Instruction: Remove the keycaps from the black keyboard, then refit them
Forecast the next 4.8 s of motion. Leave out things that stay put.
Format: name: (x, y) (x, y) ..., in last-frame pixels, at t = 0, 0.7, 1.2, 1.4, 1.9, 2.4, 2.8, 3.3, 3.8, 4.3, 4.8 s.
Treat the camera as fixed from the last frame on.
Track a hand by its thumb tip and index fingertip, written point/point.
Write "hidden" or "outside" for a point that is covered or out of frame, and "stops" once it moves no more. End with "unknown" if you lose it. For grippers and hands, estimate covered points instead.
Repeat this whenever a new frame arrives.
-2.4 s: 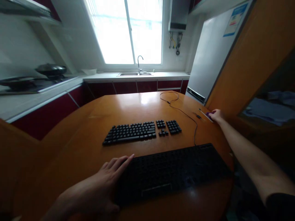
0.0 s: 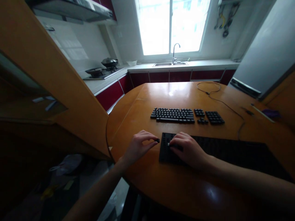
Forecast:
small black keycap: (158, 141) (163, 155) (165, 156) (165, 157) (164, 156) (164, 156) (162, 155) (162, 155) (162, 155) (162, 155) hidden
small black keycap: (169, 144) (168, 156) (168, 156) (168, 157) (168, 156) (168, 157) (168, 156) (168, 156) (168, 156) (168, 156) hidden
small black keycap: (158, 120) (158, 120) (158, 120) (158, 120) (158, 120) (158, 120) (158, 120) (158, 120) (158, 121) (156, 121) (175, 149)
long black spacebar keycap: (167, 121) (167, 121) (167, 121) (167, 121) (167, 121) (167, 121) (167, 121) (167, 121) (167, 122) (167, 121) (190, 130)
left hand: (158, 142)/(158, 140) (162, 155)/(165, 155) (163, 158)/(166, 156) (163, 159)/(166, 157) (163, 158)/(165, 158) (162, 160)/(166, 158) (155, 124)/(157, 121) (157, 120)/(159, 120) (159, 122)/(160, 122) (157, 121)/(157, 121) (176, 150)/(176, 151)
right hand: (172, 147)/(169, 147) (171, 159)/(169, 160) (170, 159)/(169, 161) (170, 159)/(170, 162) (171, 161)/(170, 162) (171, 161)/(170, 163) (172, 129)/(171, 129) (170, 121)/(171, 123) (171, 122)/(170, 123) (171, 122)/(169, 123) (197, 133)/(194, 132)

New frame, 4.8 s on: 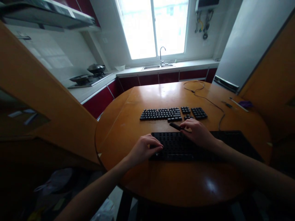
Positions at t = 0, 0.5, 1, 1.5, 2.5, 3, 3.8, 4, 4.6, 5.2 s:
small black keycap: (162, 147) (163, 153) (163, 155) (162, 155) hidden hidden hidden hidden hidden (162, 154)
long black spacebar keycap: (177, 127) (183, 134) (181, 137) (178, 147) (175, 152) (174, 154) (174, 155) (179, 155) stops
left hand: (163, 148)/(164, 149) (165, 154)/(164, 156) (164, 156)/(163, 160) (162, 156)/(162, 159) (163, 155)/(164, 157) (163, 155)/(165, 157) (166, 160)/(170, 156) (168, 163)/(172, 157) (164, 159)/(171, 155) (162, 136)/(166, 131)
right hand: (182, 130)/(180, 129) (187, 137)/(184, 136) (185, 140)/(183, 139) (184, 149)/(180, 150) (181, 153)/(178, 155) (181, 155)/(181, 159) (183, 161)/(178, 156) (192, 161)/(186, 157) (197, 162)/(191, 156) (199, 142)/(194, 139)

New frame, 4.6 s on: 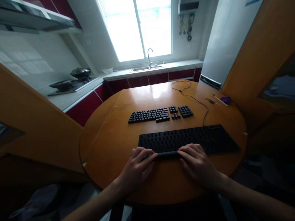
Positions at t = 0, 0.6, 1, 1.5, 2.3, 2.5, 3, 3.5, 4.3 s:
small black keycap: (158, 121) (158, 121) (157, 121) (157, 121) (185, 146) (185, 148) (185, 150) stops
small black keycap: (161, 120) (161, 120) (160, 120) (160, 121) (188, 141) (190, 147) (189, 149) stops
left hand: (152, 161)/(158, 156) (148, 137)/(153, 132) (157, 121)/(158, 120) (158, 122)/(159, 124) (185, 148)/(186, 148) (185, 149)/(186, 151) (186, 152)/(186, 153) (185, 154)/(184, 156) (171, 126)/(172, 126)
right hand: (183, 159)/(177, 154) (184, 140)/(179, 137) (163, 119)/(164, 121) (161, 122)/(161, 124) (192, 143)/(189, 143) (193, 149)/(189, 148) (193, 149)/(188, 150) (193, 153)/(187, 152) (192, 135)/(186, 131)

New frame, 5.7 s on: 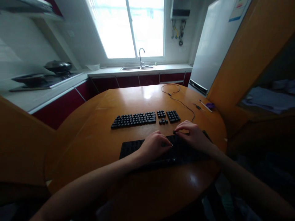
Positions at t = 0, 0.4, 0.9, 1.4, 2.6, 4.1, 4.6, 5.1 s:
small black keycap: (171, 145) (181, 156) (182, 159) (182, 159) (180, 159) hidden hidden hidden
small black keycap: (174, 132) (186, 157) (186, 158) (186, 159) (186, 158) hidden hidden hidden
black arrow keycap: (160, 123) (160, 123) (160, 123) (160, 123) (160, 123) (191, 151) (192, 155) (192, 156)
black arrow keycap: (164, 123) (164, 123) (164, 123) (164, 123) (164, 123) (196, 143) (198, 155) (197, 156)
left hand: (171, 147)/(172, 147) (180, 158)/(182, 159) (181, 161)/(180, 163) (181, 163)/(180, 163) (161, 122)/(162, 122) (191, 155)/(193, 153) (192, 158)/(192, 158) (193, 159)/(190, 161)
right hand: (176, 133)/(175, 134) (189, 157)/(187, 158) (189, 158)/(185, 160) (189, 159)/(185, 162) (181, 131)/(177, 129) (197, 144)/(195, 145) (199, 155)/(198, 157) (199, 156)/(197, 161)

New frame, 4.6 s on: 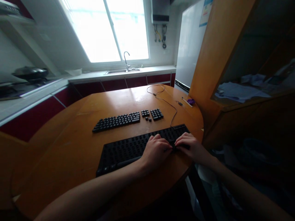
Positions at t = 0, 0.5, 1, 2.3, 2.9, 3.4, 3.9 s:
black arrow keycap: (147, 119) (147, 119) (147, 119) (145, 118) (147, 117) (172, 141) (174, 144)
black arrow keycap: (150, 120) (150, 120) (150, 120) (149, 120) (150, 119) (179, 139) (178, 145)
left hand: (171, 150)/(172, 151) (172, 151)/(170, 154) (172, 154)/(170, 155) (145, 118)/(146, 119) (147, 118)/(148, 120) (171, 143)/(173, 142) (174, 144)/(174, 147)
right hand: (177, 147)/(176, 148) (176, 147)/(176, 152) (177, 149)/(176, 152) (151, 119)/(150, 120) (152, 121)/(151, 123) (181, 140)/(179, 140) (181, 145)/(179, 147)

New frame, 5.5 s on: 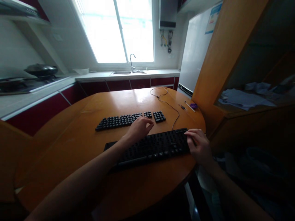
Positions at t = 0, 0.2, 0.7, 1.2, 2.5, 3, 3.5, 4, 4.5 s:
wide black keycap: (158, 122) (158, 122) (158, 121) (170, 132) (188, 147) (189, 149) (188, 149) hidden hidden
small black keycap: (162, 120) (162, 120) (162, 120) (171, 123) (192, 145) (192, 146) (193, 146) hidden hidden
left hand: (153, 124)/(154, 126) (153, 119)/(154, 121) (158, 122)/(158, 124) (169, 133)/(170, 134) (187, 148)/(187, 151) (188, 152)/(186, 152) (187, 150)/(185, 152) (136, 134)/(137, 138) (115, 137)/(117, 139)
right hand: (189, 137)/(184, 135) (172, 121)/(169, 120) (163, 121)/(162, 123) (172, 124)/(171, 125) (194, 146)/(194, 147) (195, 148)/(192, 150) (195, 147)/(193, 148) (167, 120)/(167, 120) (164, 118)/(165, 118)

